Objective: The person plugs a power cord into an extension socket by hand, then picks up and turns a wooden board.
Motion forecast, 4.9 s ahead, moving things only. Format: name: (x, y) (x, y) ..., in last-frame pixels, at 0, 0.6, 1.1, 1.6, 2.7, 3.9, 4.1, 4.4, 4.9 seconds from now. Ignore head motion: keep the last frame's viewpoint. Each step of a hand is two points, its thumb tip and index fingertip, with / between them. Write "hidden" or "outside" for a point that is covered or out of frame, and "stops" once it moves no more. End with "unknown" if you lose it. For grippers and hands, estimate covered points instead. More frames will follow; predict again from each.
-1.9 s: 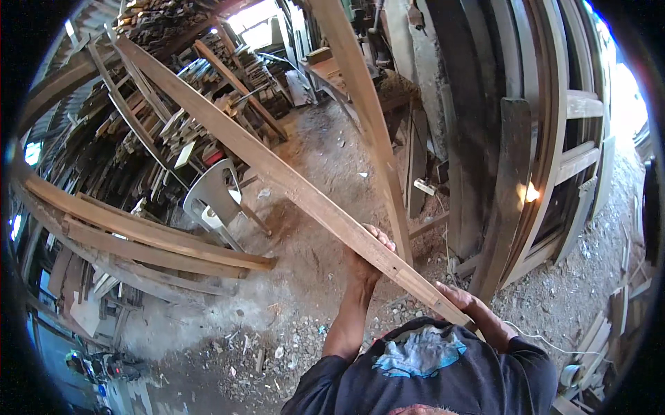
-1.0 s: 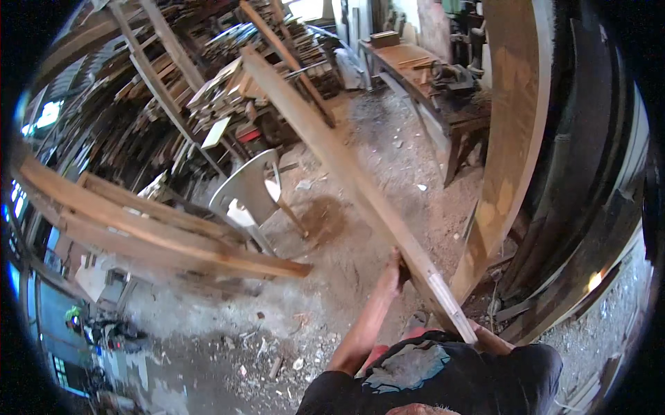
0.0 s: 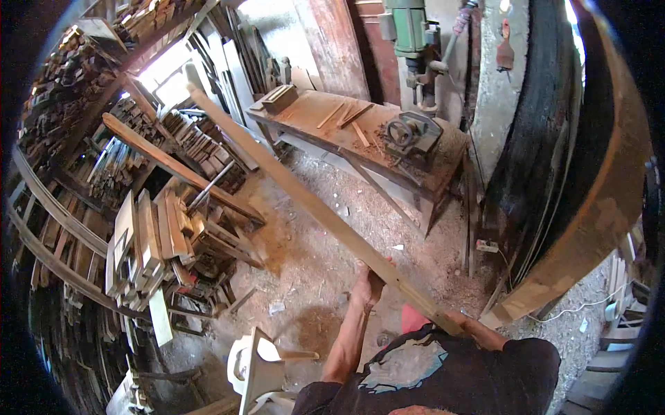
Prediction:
long wooden board: (330, 221) (319, 160) (305, 148) (297, 135) (300, 130) (319, 138) (320, 139) (321, 141) (324, 133)
left hand: (358, 261)/(382, 257) (334, 183)/(354, 184) (307, 159)/(325, 161) (295, 146)/(315, 150) (298, 126)/(311, 126) (295, 112)/(305, 111) (294, 112)/(306, 112) (292, 114)/(304, 116) (287, 105)/(299, 108)
right hand: (436, 311)/(430, 321) (399, 254)/(395, 262) (369, 217)/(368, 225) (344, 187)/(341, 198) (326, 143)/(328, 156) (378, 207)/(388, 210) (369, 213)/(382, 211) (363, 205)/(389, 191) (372, 187)/(387, 190)

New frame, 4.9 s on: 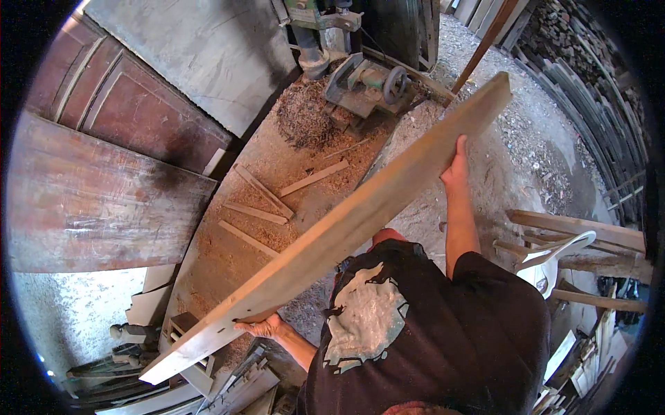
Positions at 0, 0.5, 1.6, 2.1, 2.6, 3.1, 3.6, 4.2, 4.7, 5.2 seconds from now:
long wooden board: (343, 230) (348, 220) (335, 216) (295, 255) (273, 277) (261, 285) (260, 275) (285, 231) (265, 234) (251, 236)
left hand: (236, 329)/(233, 307) (231, 316)/(235, 301) (225, 326)/(228, 308) (230, 341)/(222, 319) (228, 352)/(215, 326) (226, 325)/(211, 335) (218, 358)/(219, 340) (252, 307)/(236, 293) (231, 319)/(218, 304) (217, 338)/(206, 323)
right hand: (465, 136)/(447, 129) (461, 149)/(446, 144) (453, 132)/(436, 127) (446, 125)/(425, 117) (419, 112)/(401, 109) (397, 108)/(376, 106) (391, 119)/(369, 118) (377, 129)/(345, 128) (344, 143)/(310, 141) (302, 171)/(269, 174)

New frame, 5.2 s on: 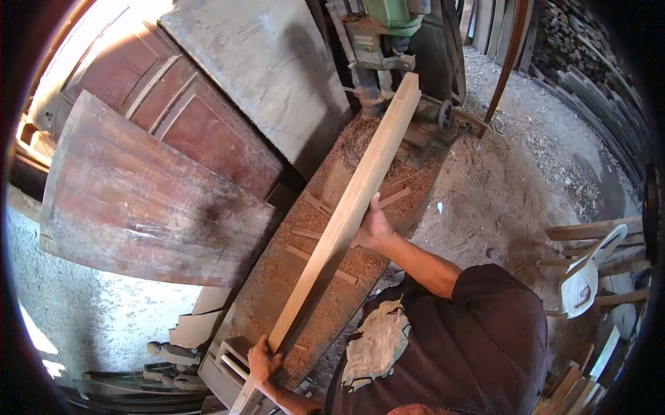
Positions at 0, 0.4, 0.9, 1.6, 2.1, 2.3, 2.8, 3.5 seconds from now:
long wooden board: (330, 252) (324, 257) (327, 259) (326, 262) (305, 326) (307, 331) (288, 346) (274, 347)
left hand: (281, 355)/(270, 340) (278, 364)/(266, 349) (282, 357)/(272, 341) (288, 351)/(274, 341) (256, 371)/(235, 379) outside/(255, 414) outside (219, 405)/(221, 399)
right hand: (379, 192)/(347, 197) (365, 207)/(335, 215) (367, 211)/(341, 216) (378, 174)/(392, 163) (375, 155)/(384, 155) (372, 154)/(383, 153) (387, 149)/(390, 154) (397, 127)/(399, 132)

